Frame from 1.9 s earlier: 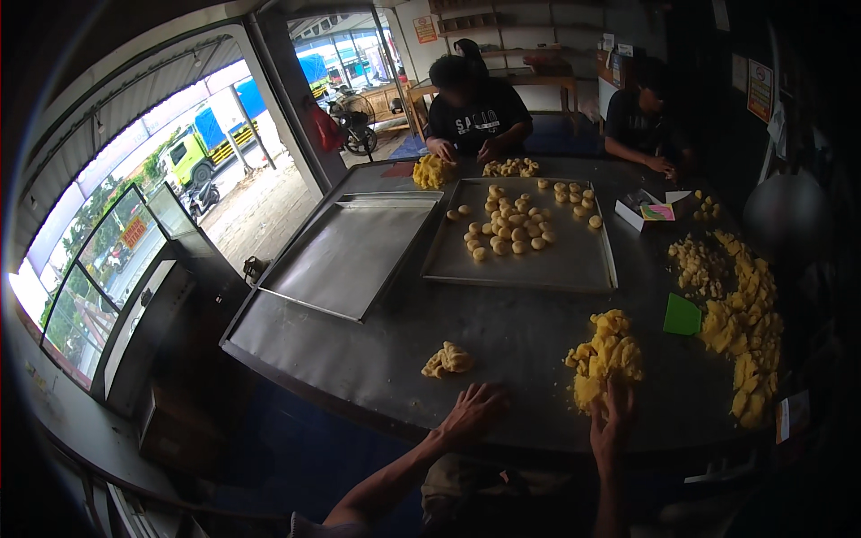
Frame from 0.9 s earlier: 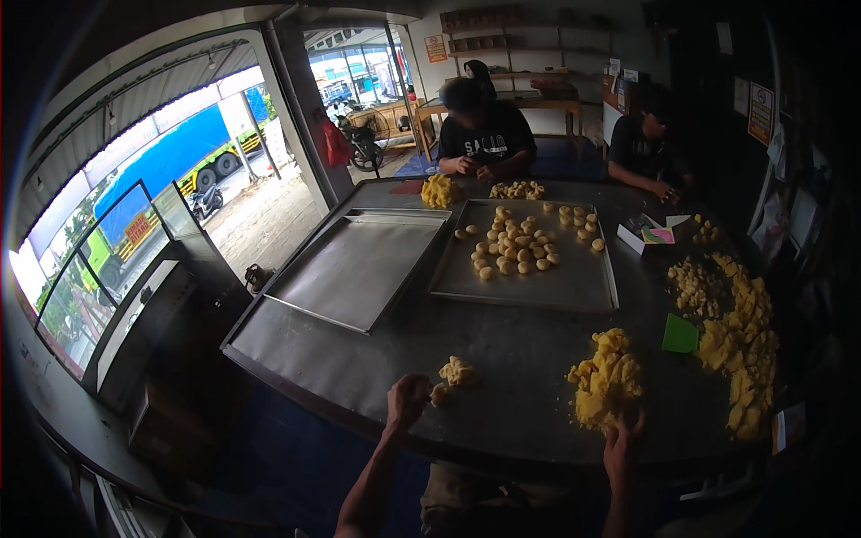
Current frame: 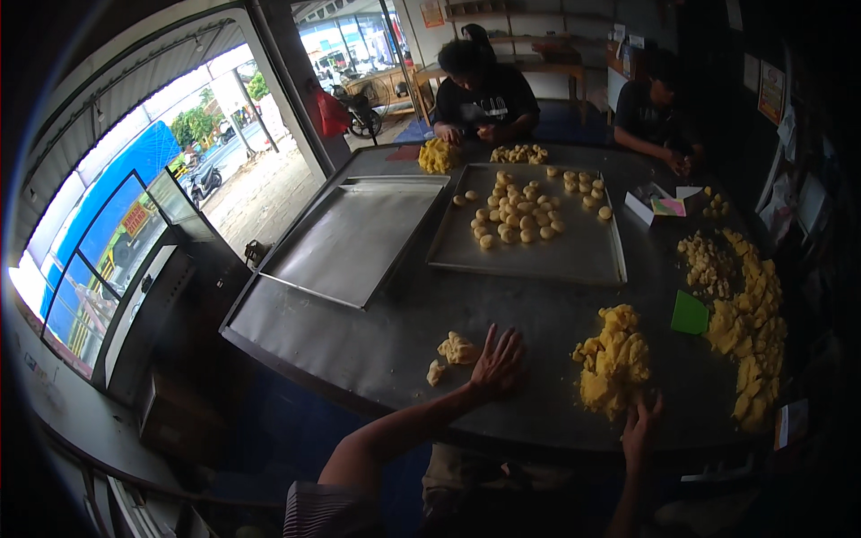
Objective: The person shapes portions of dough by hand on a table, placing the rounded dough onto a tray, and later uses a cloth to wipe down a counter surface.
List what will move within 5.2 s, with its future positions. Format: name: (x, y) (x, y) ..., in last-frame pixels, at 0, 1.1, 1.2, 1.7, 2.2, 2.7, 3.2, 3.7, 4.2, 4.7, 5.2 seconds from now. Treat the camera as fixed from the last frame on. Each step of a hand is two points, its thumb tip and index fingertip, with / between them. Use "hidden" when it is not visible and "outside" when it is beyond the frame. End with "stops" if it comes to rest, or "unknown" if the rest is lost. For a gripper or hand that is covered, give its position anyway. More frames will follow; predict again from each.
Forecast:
small pale dough piece: (499, 374) (499, 373) (494, 371) (506, 381) (554, 388) (536, 398) (546, 405) (527, 403) (514, 405) (515, 392) (512, 371)
pinch of yellow filling: hidden hidden hidden hidden (596, 404) (539, 400) hidden hidden hidden hidden hidden
left hand: (526, 365)/(521, 342) (515, 365)/(513, 350) (512, 365)/(509, 350) (507, 383)/(500, 374) (559, 387)/(559, 384) (538, 409)/(536, 401) (549, 418)/(552, 398) (536, 387)/(539, 399) (534, 390)/(538, 390) (525, 395)/(531, 379) (531, 356)/(521, 349)
right hand: (635, 408)/(642, 391) (638, 410)/(641, 395) (640, 407)/(644, 394) (644, 425)/(648, 404) (592, 412)/(598, 390) (545, 408)/(544, 395) (542, 406)/(549, 380) (607, 397)/(615, 376) (616, 411)/(618, 390) stops

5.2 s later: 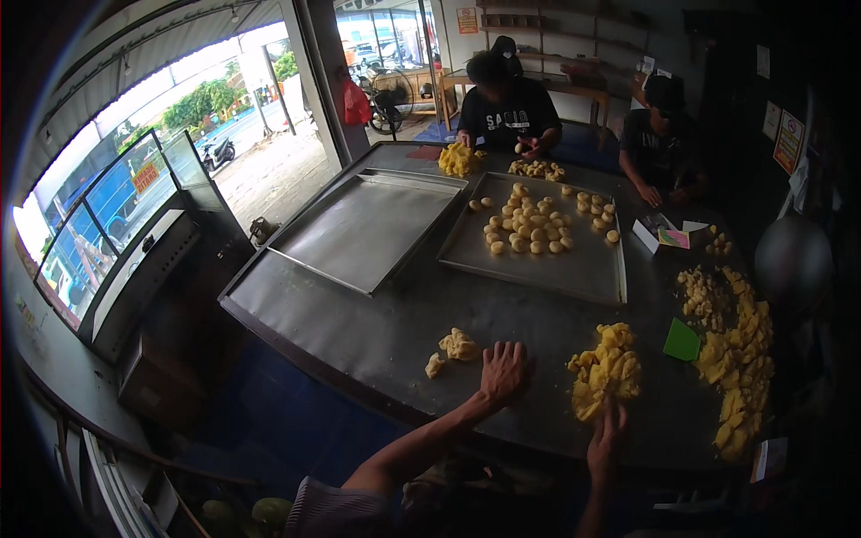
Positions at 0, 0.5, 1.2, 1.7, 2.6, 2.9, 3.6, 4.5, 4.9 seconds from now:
small pale dough piece: (506, 375) (495, 395) hidden hidden hidden hidden hidden hidden hidden
small pale dough piece: (435, 364) (435, 364) (422, 367) (440, 355) (432, 375) (463, 389) (501, 387) (496, 398) (507, 392)
left hand: (526, 363)/(517, 354) (506, 398)/(515, 380) (434, 369)/(428, 361) (453, 354)/(450, 355) (438, 373)/(442, 362) (472, 392)/(480, 370) (530, 374)/(527, 346) (513, 387)/(512, 372) (522, 391)/(519, 378)
right hand: (599, 420)/(610, 400) (602, 419)/(610, 403) (619, 417)/(630, 401) (619, 420)/(634, 396) (617, 429)/(625, 408) (616, 426)/(620, 413) (618, 432)/(627, 412) (618, 444)/(629, 419) (626, 432)/(633, 417)

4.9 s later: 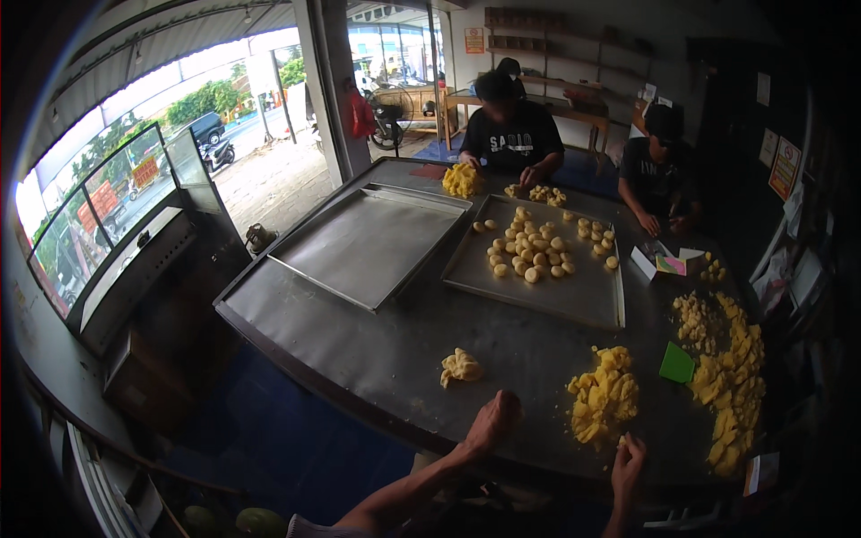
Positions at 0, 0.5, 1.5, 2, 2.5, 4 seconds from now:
small pale dough piece: (506, 410) (544, 413) (530, 420) (502, 419) (480, 416) hidden
pinch of yellow filling: (624, 440) (556, 415) hidden hidden hidden hidden
left hand: (519, 410)/(516, 398) (539, 414)/(539, 408) (540, 422)/(536, 418) (515, 419)/(521, 410) (501, 405)/(499, 398) (445, 371)/(444, 360)
right hand: (619, 448)/(626, 435) (555, 424)/(556, 407) (581, 422)/(586, 400) (598, 443)/(604, 424) (602, 435)/(606, 422) (607, 442)/(618, 423)

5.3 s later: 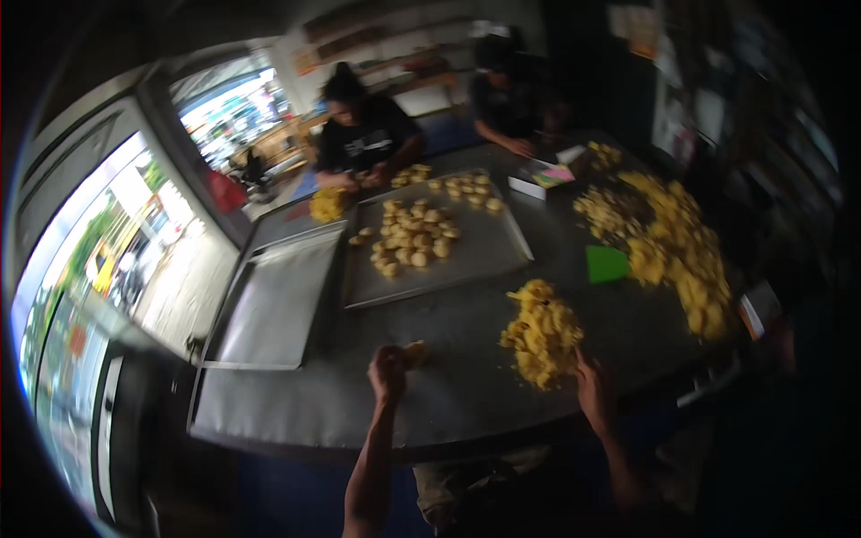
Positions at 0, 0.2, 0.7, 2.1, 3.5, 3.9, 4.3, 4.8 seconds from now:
small pale dough piece: hidden (404, 356) (421, 402) (448, 410) (489, 405) (500, 404) (470, 389) (449, 407)
pinch of yellow filling: hidden hidden hidden (592, 343) (490, 403) hidden hidden hidden
left hand: (410, 352)/(411, 348) (412, 352)/(411, 350) (430, 395)/(436, 380) (461, 396)/(449, 381) (502, 408)/(498, 397) (510, 410)/(507, 400) (477, 391)/(480, 388) (469, 401)/(465, 386)
right hand: (588, 377)/(588, 358) (584, 375)/(583, 361) (590, 380)/(590, 361) (606, 341)/(602, 336) (499, 403)/(495, 389) (511, 399)/(512, 378) (577, 377)/(577, 358) (574, 380)/(574, 355)

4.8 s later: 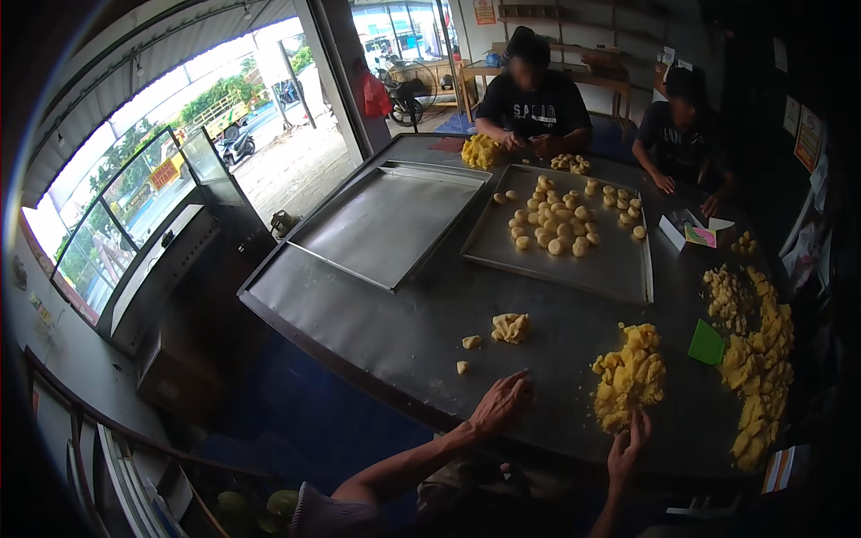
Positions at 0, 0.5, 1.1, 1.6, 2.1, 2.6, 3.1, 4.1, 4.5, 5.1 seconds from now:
small pale dough piece: (510, 398) (531, 377) hidden hidden hidden hidden hidden hidden hidden hidden
small pale dough piece: (463, 367) (463, 367) (463, 366) (502, 394) (529, 369) (525, 391) (517, 388) (594, 418) (560, 409) (564, 419)
pinch of yellow filling: hidden hidden hidden (647, 415) (647, 431) (662, 425) (653, 426) (594, 416) (565, 409) hidden
left hand: (530, 402)/(535, 386) (548, 373)/(547, 360) (479, 365)/(486, 346) (524, 392)/(528, 382) (555, 375)/(553, 344) (556, 384)/(562, 352) (538, 385)/(540, 364) (597, 408)/(595, 397) (559, 417)/(560, 401) (569, 430)/(574, 414)
right hand: (623, 432)/(637, 408) (615, 425)/(634, 407) (624, 433)/(635, 410) (646, 428)/(654, 410) (645, 438)/(650, 421) (657, 432)/(660, 418) (650, 431)/(653, 420) (608, 419)/(612, 403) (568, 416)/(569, 403) (574, 419)/(584, 390)

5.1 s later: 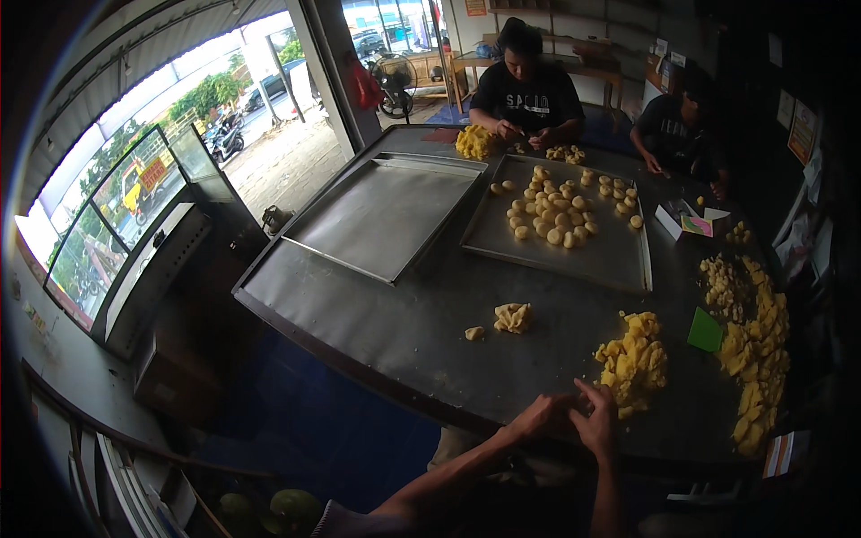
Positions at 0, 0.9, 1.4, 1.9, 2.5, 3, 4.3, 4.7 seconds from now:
small pale dough piece: (569, 409) (519, 387) (520, 363) hidden hidden hidden hidden hidden
small pale dough piece: (475, 334) (475, 334) (475, 334) (486, 346) (498, 360) (521, 356) (534, 375) (596, 396)
pinch of yellow filling: hidden hidden hidden hidden (642, 412) (624, 428) (641, 418) (602, 395)
left hand: (574, 420)/(578, 403) (535, 392)/(544, 377) (544, 351)/(542, 341) (510, 326)/(514, 307) (496, 365)/(504, 356) (539, 355)/(540, 331) (535, 372)/(529, 368) (593, 394)/(595, 390)
right hand: (578, 408)/(587, 379) (630, 415)/(636, 401) (632, 410)/(640, 398) (630, 409)/(638, 394) (635, 419)/(647, 401) (628, 434)/(638, 417) (640, 432)/(646, 412) (600, 409)/(603, 390)

